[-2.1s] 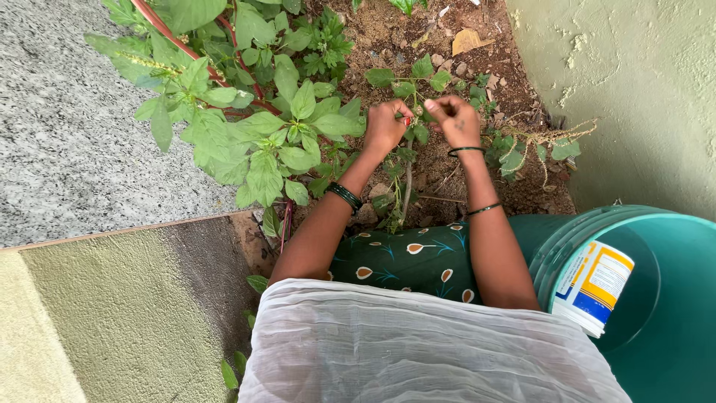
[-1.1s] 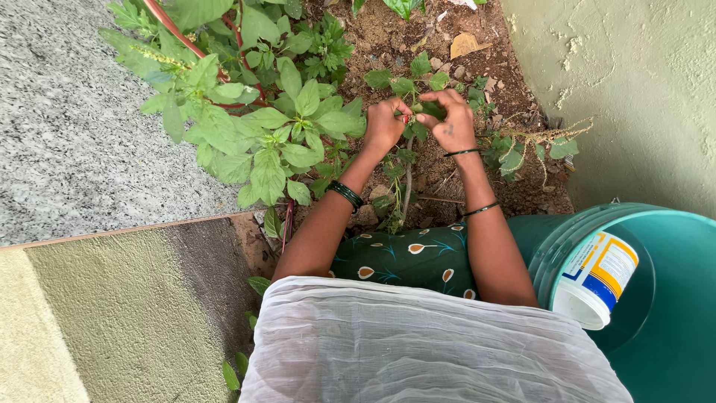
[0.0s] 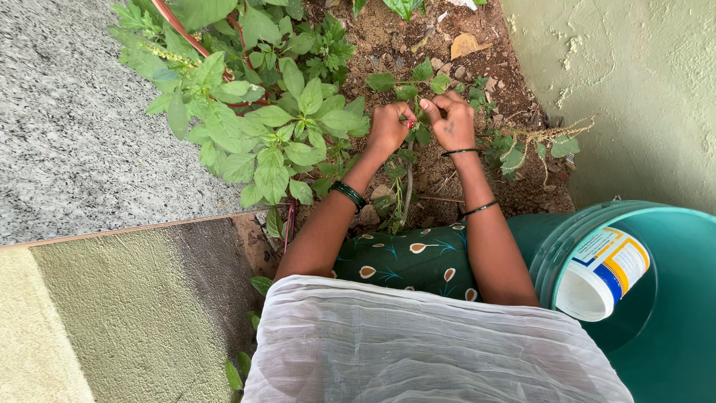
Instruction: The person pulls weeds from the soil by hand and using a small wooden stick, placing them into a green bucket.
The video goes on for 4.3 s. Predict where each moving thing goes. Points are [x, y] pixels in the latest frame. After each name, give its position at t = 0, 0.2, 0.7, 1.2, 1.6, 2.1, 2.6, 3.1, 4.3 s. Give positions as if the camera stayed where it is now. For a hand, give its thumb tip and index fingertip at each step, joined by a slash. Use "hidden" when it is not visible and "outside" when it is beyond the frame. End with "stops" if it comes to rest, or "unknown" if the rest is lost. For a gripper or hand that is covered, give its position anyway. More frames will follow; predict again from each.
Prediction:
left hand: [409, 121]/[415, 117] [410, 129]/[416, 125] [410, 137]/[417, 136] [405, 139]/[414, 140] [406, 136]/[413, 136] [406, 134]/[413, 133] [408, 130]/[415, 128] [407, 127]/[414, 123] [411, 116]/[415, 113]
right hand: [426, 105]/[429, 111] [426, 104]/[424, 102] [418, 112]/[414, 104] [433, 102]/[429, 106] [458, 99]/[458, 96] [441, 117]/[446, 102] [438, 108]/[446, 111] [442, 107]/[447, 111] [442, 105]/[447, 98]

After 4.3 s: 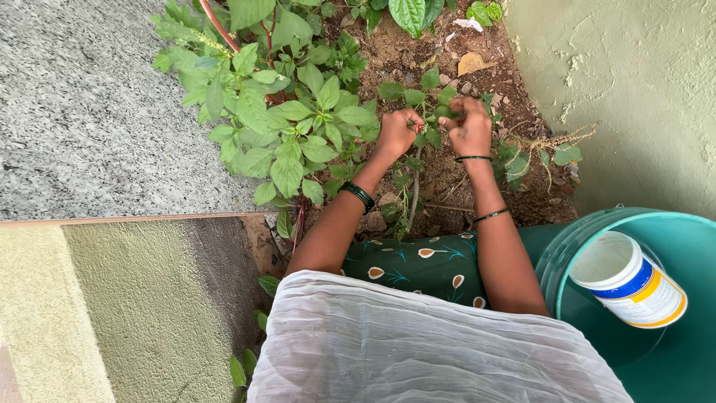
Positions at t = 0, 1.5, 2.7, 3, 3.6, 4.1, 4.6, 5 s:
bunch of leafy weed sprigs: [399, 205] [399, 205] [399, 205] [399, 205] [399, 205] [399, 202] [401, 175] [411, 168]
left hand: [417, 126]/[421, 122] [409, 108]/[416, 116] [422, 126]/[423, 131] [399, 116]/[409, 111] [393, 172]/[413, 166] [397, 173]/[405, 171] [398, 140]/[405, 136] [398, 134]/[409, 132]
right hand: [447, 113]/[452, 107] [437, 126]/[434, 124] [441, 127]/[437, 126] [450, 109]/[447, 112] [437, 128]/[433, 127] [416, 207]/[410, 196] [418, 216]/[424, 203] [402, 202]/[408, 195]

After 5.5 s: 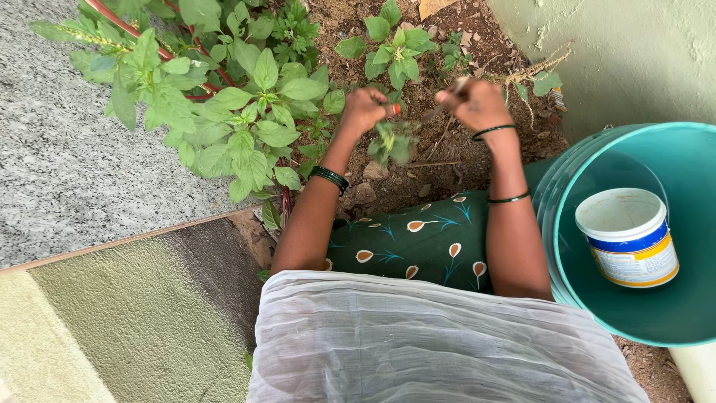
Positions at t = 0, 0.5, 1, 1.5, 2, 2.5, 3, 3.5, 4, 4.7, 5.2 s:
small wooden stick: [440, 107] [442, 113] [441, 99] [445, 93] [450, 80] [451, 82] [436, 105] [407, 134] [408, 145] stops
bunch of leafy weed sprigs: [390, 141] [381, 151] [381, 151] [383, 153] [382, 153] [390, 155] [391, 160] [386, 166] [394, 165] stops
left hand: [396, 106]/[387, 106] [376, 127]/[376, 115] [376, 124]/[374, 119] [380, 115]/[372, 114] [376, 114]/[375, 109] [376, 116]/[384, 111] [380, 113]/[388, 114] [386, 111]/[391, 111] [403, 80]/[397, 81] [389, 80]/[382, 86] [396, 88]/[388, 87]
right hand: [441, 97]/[442, 97] [457, 98]/[450, 96] [455, 79]/[453, 83] [456, 67]/[456, 77] [463, 71]/[461, 75] [465, 75]/[460, 78] [443, 103]/[443, 100] [414, 168]/[413, 164] [410, 105]/[410, 101] [397, 112]/[394, 111] [405, 102]/[406, 102]

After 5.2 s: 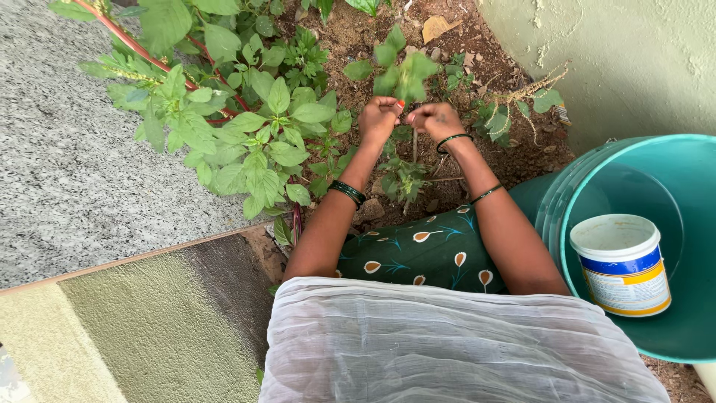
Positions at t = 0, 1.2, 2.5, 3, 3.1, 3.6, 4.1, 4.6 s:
small wooden stick: [415, 157] [415, 157] [415, 157] [415, 157] [415, 157] [415, 157] [410, 143] [423, 115]
bunch of leafy weed sprigs: [403, 178] [403, 178] [403, 178] [403, 178] [403, 178] [403, 178] [379, 187] [362, 167]
left hand: [401, 105]/[394, 103] [391, 105]/[386, 101] [396, 115]/[394, 113] [402, 117]/[398, 117] [403, 116]/[398, 117] [410, 157]/[408, 141] [372, 179]/[372, 169] [353, 159]/[350, 152]
right hand: [410, 117]/[411, 117] [403, 111]/[411, 101] [417, 122]/[417, 112] [423, 149]/[426, 156] [425, 158]/[421, 160] [433, 189]/[427, 181] [414, 178]/[409, 159] [434, 104]/[432, 102]

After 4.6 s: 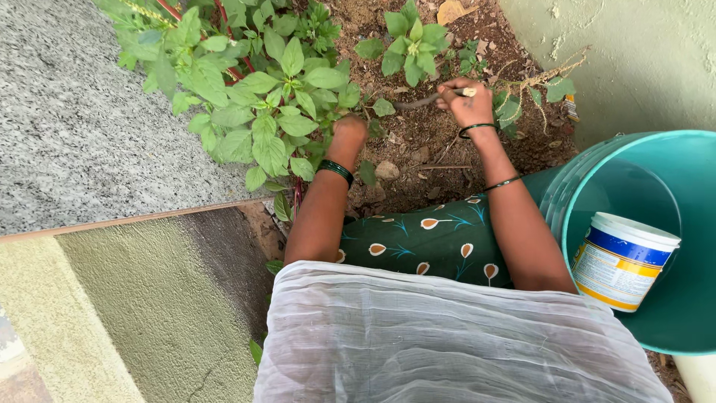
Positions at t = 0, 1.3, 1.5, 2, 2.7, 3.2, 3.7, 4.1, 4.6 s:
small wooden stick: [432, 98] [418, 110] [405, 119] [398, 118] [428, 101] [451, 92] [461, 88] stops
bunch of leafy weed sprigs: [365, 151] [371, 99] [369, 100] [369, 97] [373, 123] [374, 148] [382, 150] stops
left hand: [356, 143]/[353, 136] [355, 92]/[355, 94] [353, 94]/[354, 95] [354, 85]/[350, 90] [359, 113]/[350, 99] [362, 140]/[359, 129] [369, 141]/[367, 134] [370, 139]/[371, 135] [378, 132]/[376, 127]
right hand: [443, 88]/[441, 86] [424, 108]/[415, 105] [407, 115]/[400, 112] [401, 118]/[392, 116] [435, 102]/[423, 97] [452, 93]/[446, 89] [469, 87]/[458, 86] [471, 88]/[462, 88] [471, 89]/[474, 91]

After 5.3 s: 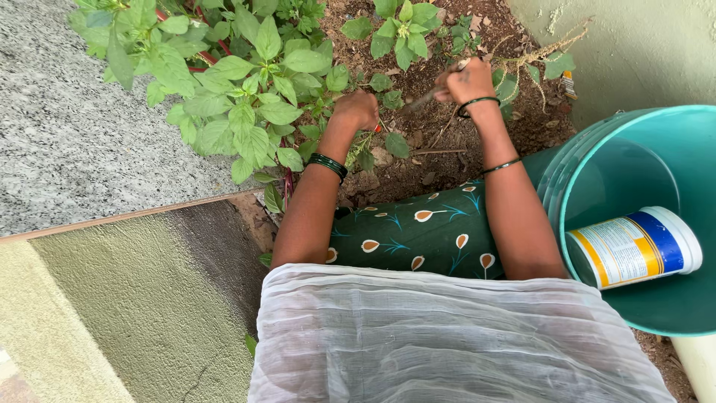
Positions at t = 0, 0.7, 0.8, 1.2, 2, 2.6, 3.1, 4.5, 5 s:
small wooden stick: [434, 90] [437, 74] [435, 69] [433, 61] [432, 40] [440, 44] [437, 18] [426, 62] [430, 60]
bunch of leafy weed sprigs: [376, 143] [376, 137] [374, 135] [376, 130] [378, 137] [396, 133] [383, 128] [378, 152] [378, 146]
left hand: [371, 127]/[369, 124] [355, 122]/[356, 117] [352, 122]/[353, 114] [353, 116]/[355, 112] [368, 119]/[367, 112] [396, 119]/[389, 109] [403, 65]/[404, 53] [398, 131]/[380, 118] [359, 131]/[362, 124]
right hand: [456, 72]/[443, 76] [441, 77]/[442, 78] [440, 75]/[440, 75] [434, 67]/[434, 74] [433, 44]/[439, 50] [440, 37]/[441, 44] [439, 23]/[440, 24] [429, 66]/[427, 63] [432, 61]/[429, 58]

